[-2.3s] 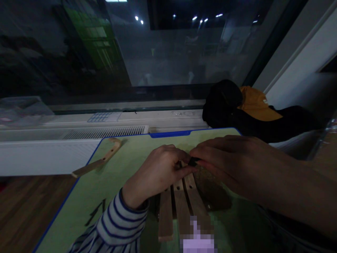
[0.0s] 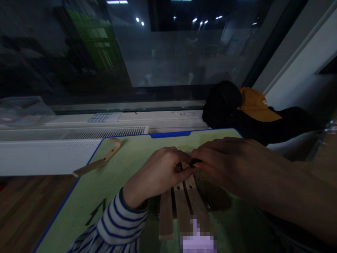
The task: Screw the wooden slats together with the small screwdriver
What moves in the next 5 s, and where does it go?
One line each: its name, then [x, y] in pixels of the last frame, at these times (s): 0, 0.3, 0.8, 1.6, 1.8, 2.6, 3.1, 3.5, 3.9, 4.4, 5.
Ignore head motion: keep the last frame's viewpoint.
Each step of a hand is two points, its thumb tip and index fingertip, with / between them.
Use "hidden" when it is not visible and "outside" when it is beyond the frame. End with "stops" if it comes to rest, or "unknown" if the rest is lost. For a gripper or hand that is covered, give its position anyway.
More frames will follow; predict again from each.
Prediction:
left hand: [192, 168]/[190, 170] [194, 167]/[191, 168] [194, 169]/[190, 171] [196, 169]/[190, 169] [195, 170]/[191, 171] [195, 168]/[191, 169] [193, 168]/[191, 171] [183, 159]/[187, 158] [161, 143]/[164, 140] [183, 165]/[188, 161] [195, 170]/[192, 168]
right hand: [204, 168]/[196, 166] [203, 170]/[190, 160] [204, 170]/[196, 165] [208, 171]/[192, 162] [210, 168]/[198, 164] [205, 167]/[193, 160] stops

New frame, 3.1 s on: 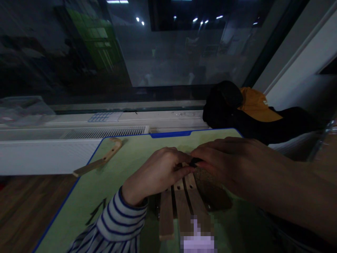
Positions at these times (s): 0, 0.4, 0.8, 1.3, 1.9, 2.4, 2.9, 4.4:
small black screwdriver: [195, 162] [194, 162] [195, 162] [194, 162] [194, 161] [195, 159] [196, 160] [197, 154]
left hand: [193, 168]/[191, 171] [183, 159]/[188, 158] [161, 143]/[164, 141] [184, 165]/[188, 161] [196, 170]/[193, 168] [195, 169]/[192, 168] [196, 168]/[194, 168] [192, 167]/[193, 172]
right hand: [206, 167]/[195, 163] [204, 165]/[195, 162] [209, 166]/[196, 162] [209, 165]/[195, 161] [203, 168]/[194, 162] [201, 163]/[196, 161] [201, 162]/[199, 160] [196, 158]/[198, 156]

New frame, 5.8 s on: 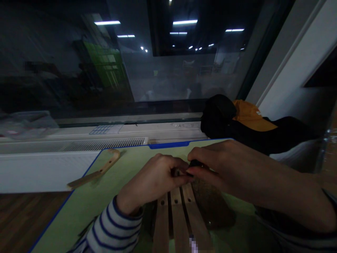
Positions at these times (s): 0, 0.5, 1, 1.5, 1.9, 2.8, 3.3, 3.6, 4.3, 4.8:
small black screwdriver: [194, 164] [189, 169] [189, 167] [187, 169] [191, 167] [193, 167] [193, 166] [190, 169] [193, 166] [191, 170]
right hand: [192, 170]/[196, 169] [196, 170]/[190, 173] [195, 167]/[187, 167] [195, 170]/[191, 174] [196, 168]/[193, 171] [198, 170]/[196, 173] [196, 168]/[195, 170] [198, 171]/[191, 175] [197, 168]/[197, 171] [198, 171]/[193, 175]

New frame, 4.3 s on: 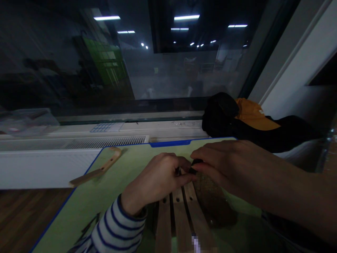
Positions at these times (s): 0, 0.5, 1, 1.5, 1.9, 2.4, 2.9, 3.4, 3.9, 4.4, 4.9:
right hand: [199, 167]/[200, 170] [201, 170]/[195, 174] [202, 168]/[204, 173] [204, 170]/[201, 176] [203, 168]/[207, 173] [205, 172]/[201, 179] [205, 169]/[206, 172] [205, 169]/[198, 170] [205, 170]/[204, 170] [205, 173]/[194, 167] [204, 168]/[200, 168]

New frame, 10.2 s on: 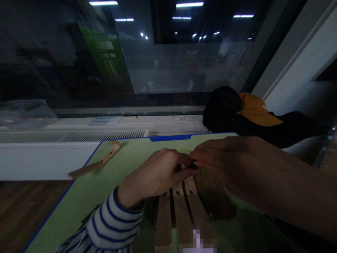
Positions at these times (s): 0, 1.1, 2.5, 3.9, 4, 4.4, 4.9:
left hand: [195, 170]/[194, 174] [197, 172]/[196, 170] [193, 170]/[192, 172] [194, 168]/[187, 172] [194, 169]/[188, 173] [192, 169]/[185, 175] [194, 169]/[190, 172]
right hand: [205, 168]/[195, 168] [206, 167]/[196, 169] [205, 173]/[199, 174] [207, 169]/[193, 168] [207, 169]/[196, 169] [203, 170]/[200, 172] [203, 171]/[194, 169]

